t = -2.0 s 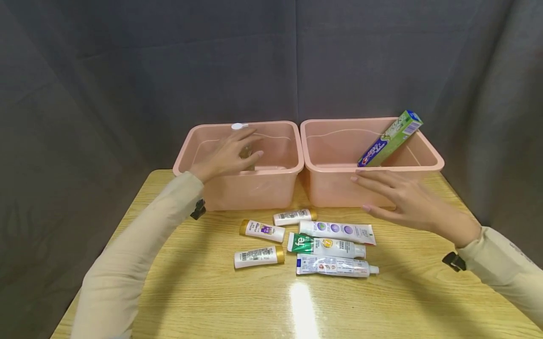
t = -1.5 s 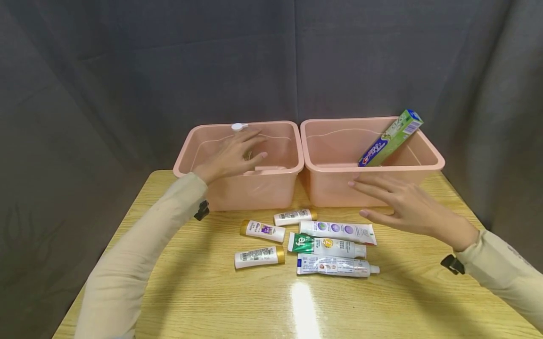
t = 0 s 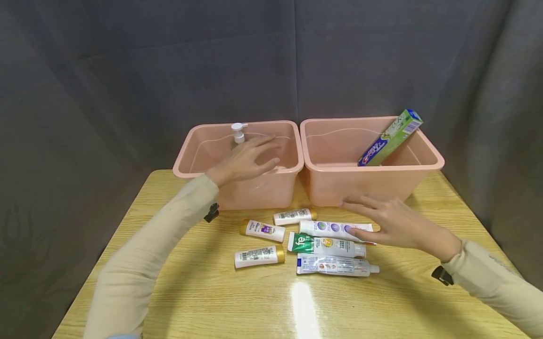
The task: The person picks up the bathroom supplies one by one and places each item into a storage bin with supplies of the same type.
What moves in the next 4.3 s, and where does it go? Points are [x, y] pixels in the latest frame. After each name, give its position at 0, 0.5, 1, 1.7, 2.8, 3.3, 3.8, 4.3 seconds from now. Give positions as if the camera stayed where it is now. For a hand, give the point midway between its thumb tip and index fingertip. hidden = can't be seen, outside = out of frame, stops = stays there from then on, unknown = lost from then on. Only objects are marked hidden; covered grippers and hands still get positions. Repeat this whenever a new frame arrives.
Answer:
left hand: [281, 154] [285, 156] [289, 158] [295, 160] [303, 161] [306, 159] [307, 159] unknown
right hand: [342, 216] [339, 222] [337, 227] [334, 234] [333, 249] [335, 252] [338, 259] [339, 262]

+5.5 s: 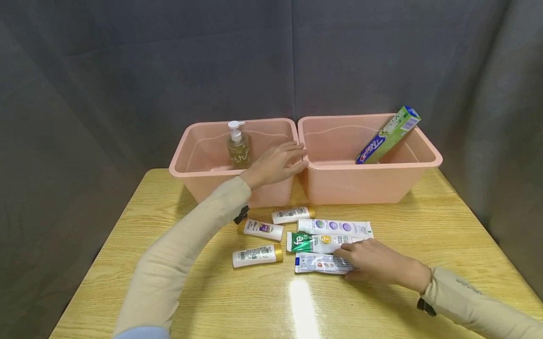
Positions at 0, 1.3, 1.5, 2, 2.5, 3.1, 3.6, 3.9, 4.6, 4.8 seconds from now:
white and blue toothpaste tube: [335, 265] [333, 265] [333, 264] [333, 254] [333, 251] [334, 243] [335, 238] [335, 235] [337, 228] [338, 225]
right hand: [337, 262] [336, 260] [335, 258] [338, 249] [338, 246] [339, 239] [340, 234] [340, 231] [342, 225] [343, 222]

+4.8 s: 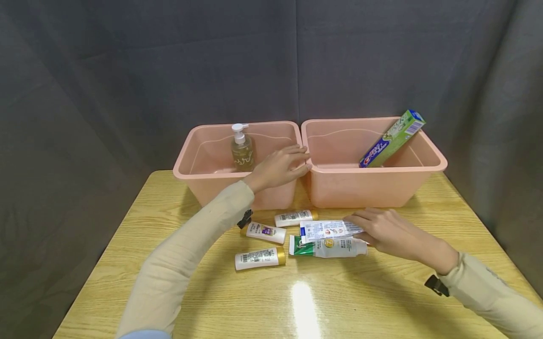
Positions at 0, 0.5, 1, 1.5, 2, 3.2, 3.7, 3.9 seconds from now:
white and blue toothpaste tube: [342, 229] [343, 222] [343, 216] [345, 208] [348, 197] [354, 175] [354, 169] [355, 166]
right hand: [347, 226] [346, 217] [344, 211] [350, 204] [355, 193] [360, 177] [361, 171] [362, 167]

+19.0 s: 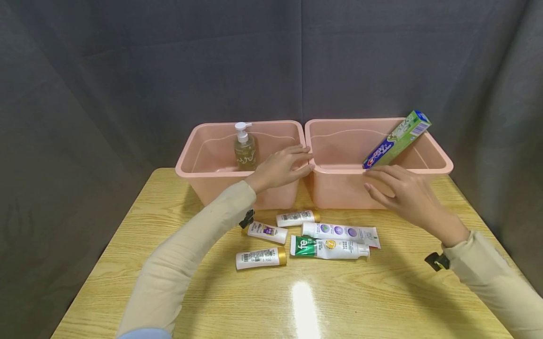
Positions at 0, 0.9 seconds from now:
right hand: [360, 180] [353, 193]

